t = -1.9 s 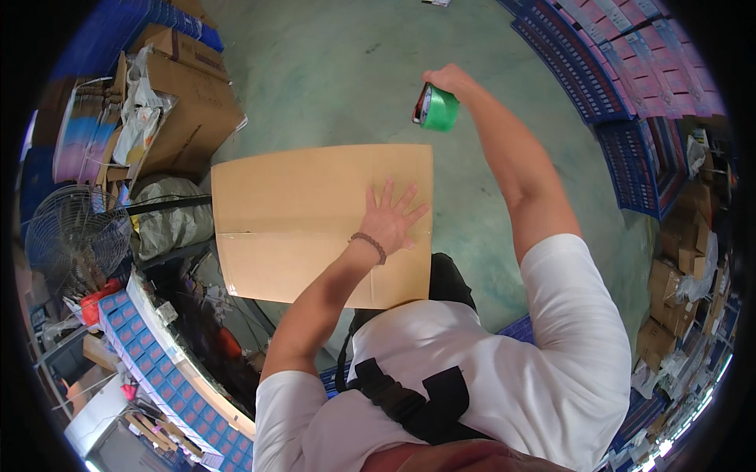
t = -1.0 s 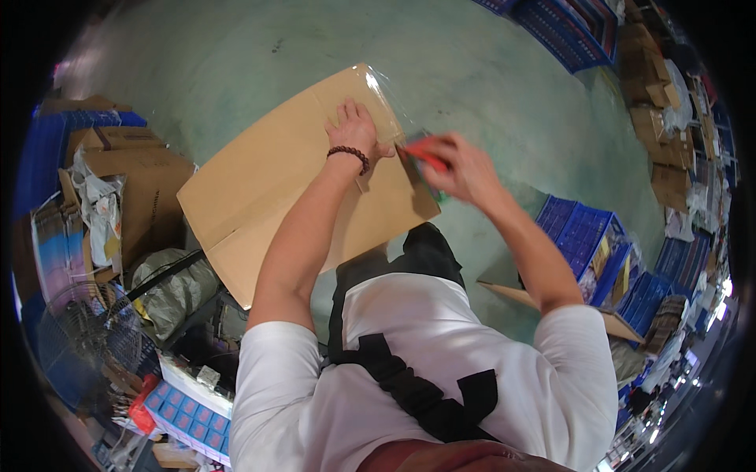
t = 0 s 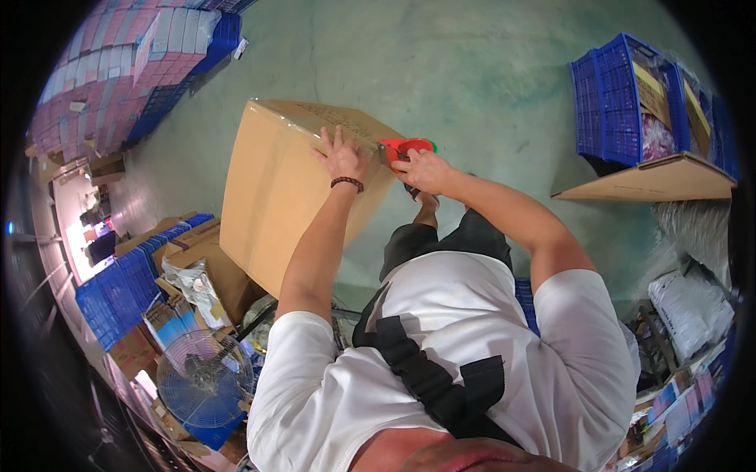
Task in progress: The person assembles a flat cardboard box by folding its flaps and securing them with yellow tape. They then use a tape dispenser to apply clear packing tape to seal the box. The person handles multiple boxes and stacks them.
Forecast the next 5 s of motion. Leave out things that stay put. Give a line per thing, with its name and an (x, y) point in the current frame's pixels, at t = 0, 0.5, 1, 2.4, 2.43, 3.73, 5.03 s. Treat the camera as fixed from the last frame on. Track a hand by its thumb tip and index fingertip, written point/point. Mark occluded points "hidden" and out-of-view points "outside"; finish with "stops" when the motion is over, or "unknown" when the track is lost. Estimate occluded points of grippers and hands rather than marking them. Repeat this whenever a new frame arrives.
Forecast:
large brown cardboard box: (301, 183) (315, 176) (312, 170) (297, 174) (295, 174) (156, 303) (301, 228)
red tape dispenser with green roll: (406, 156) (492, 184) (355, 240) (285, 200) (283, 199) (202, 376) (465, 443)
left hand: (359, 151)/(354, 144) (374, 168)/(370, 153) (387, 175)/(379, 169) (277, 107)/(272, 112) (278, 106)/(273, 111) (325, 320)/(318, 314) (461, 436)/(469, 433)
right hand: (421, 182)/(410, 174) (488, 202)/(484, 187) (373, 265)/(353, 256) (301, 216)/(287, 207) (301, 215)/(287, 206) (209, 345)/(203, 343) (290, 228)/(275, 211)

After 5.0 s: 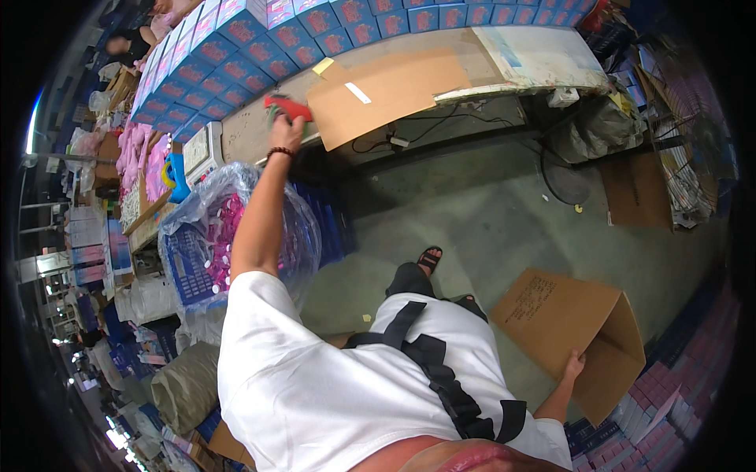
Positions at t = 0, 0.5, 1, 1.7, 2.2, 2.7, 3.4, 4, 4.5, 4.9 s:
large brown cardboard box: (569, 334) (567, 342) (585, 321) (563, 308) (591, 315) (581, 321) (590, 316) (623, 167) stops
red tape dispenser with green roll: (287, 111) (254, 140) stops
stack of flat cardboard sheets: (384, 94) (384, 94) (384, 94) (384, 94) (384, 94) (384, 94) (384, 94) (384, 94) (384, 97) (389, 111)
left hand: (302, 117)/(293, 120) (295, 129)/(278, 125) (570, 300)/(561, 270) (589, 276)/(579, 270) (611, 281)/(603, 270) (609, 283)/(601, 274) (525, 454)/(544, 441) (504, 419)/(504, 399) (485, 123)/(484, 106) (332, 84)/(337, 72)
right hand: (576, 348)/(585, 353) (577, 350)/(575, 357) (552, 361)/(562, 355) (572, 302)/(564, 310) (585, 347)/(592, 336) (508, 348)/(520, 333) (561, 331)/(562, 325) (510, 195)/(505, 189) (402, 105)/(395, 98) (431, 90)/(424, 70)

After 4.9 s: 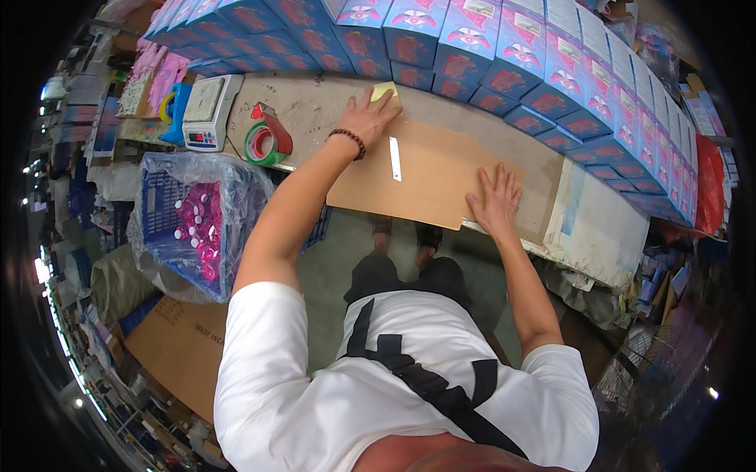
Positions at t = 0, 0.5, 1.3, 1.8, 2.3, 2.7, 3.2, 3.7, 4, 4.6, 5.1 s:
stack of flat cardboard sheets: (419, 175) (418, 172) (403, 165) (406, 165) (398, 168) (400, 168) (398, 169) (390, 171) (393, 171) (391, 168) (407, 164)
yellow paper pad: (384, 93) (348, 123) (330, 167) stops
silver cutter blade: (395, 159) (395, 159) (361, 204) (366, 212) (441, 151) (412, 173) (409, 138) (401, 135) (403, 164) (390, 183) (390, 183)
left hand: (378, 121)/(393, 108) (365, 165)/(364, 145) (348, 212)/(357, 218) (358, 196)/(362, 200) (378, 205)/(382, 214) (406, 207)/(413, 216) (364, 201)/(377, 205) (347, 189)/(353, 187) (345, 191)/(349, 188) (373, 200)/(387, 204) (350, 196)/(356, 195)
right hand: (471, 197)/(482, 170) (443, 192)/(450, 170) (377, 210)/(377, 183) (373, 220)/(364, 208) (440, 141)/(446, 146) (411, 165)/(416, 167) (404, 126)/(410, 128) (399, 127)/(406, 130) (405, 163)/(407, 161) (446, 154)/(454, 137) (543, 171)/(545, 161)

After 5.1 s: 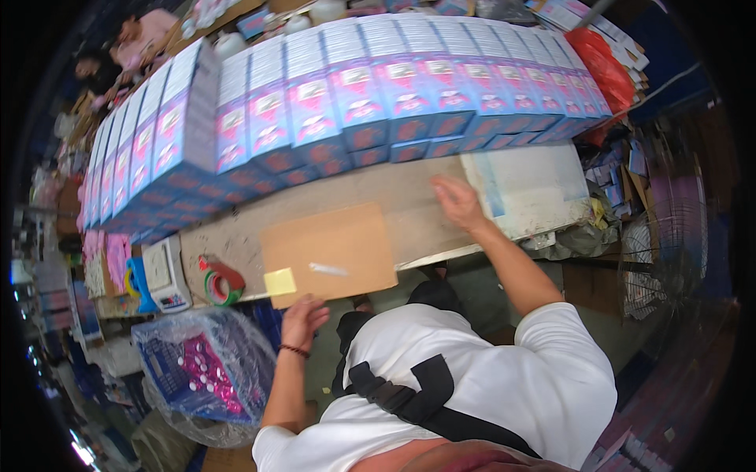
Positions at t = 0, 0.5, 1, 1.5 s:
blue and pink product box: (587, 80) (583, 76) (585, 77) (580, 64)
left hand: (306, 297)/(311, 293) (463, 132)/(453, 103) (493, 127)/(497, 100) (498, 127)/(494, 97)
right hand: (440, 186)/(438, 176) (580, 90)/(592, 85) (587, 83)/(592, 71) (585, 72)/(591, 61)

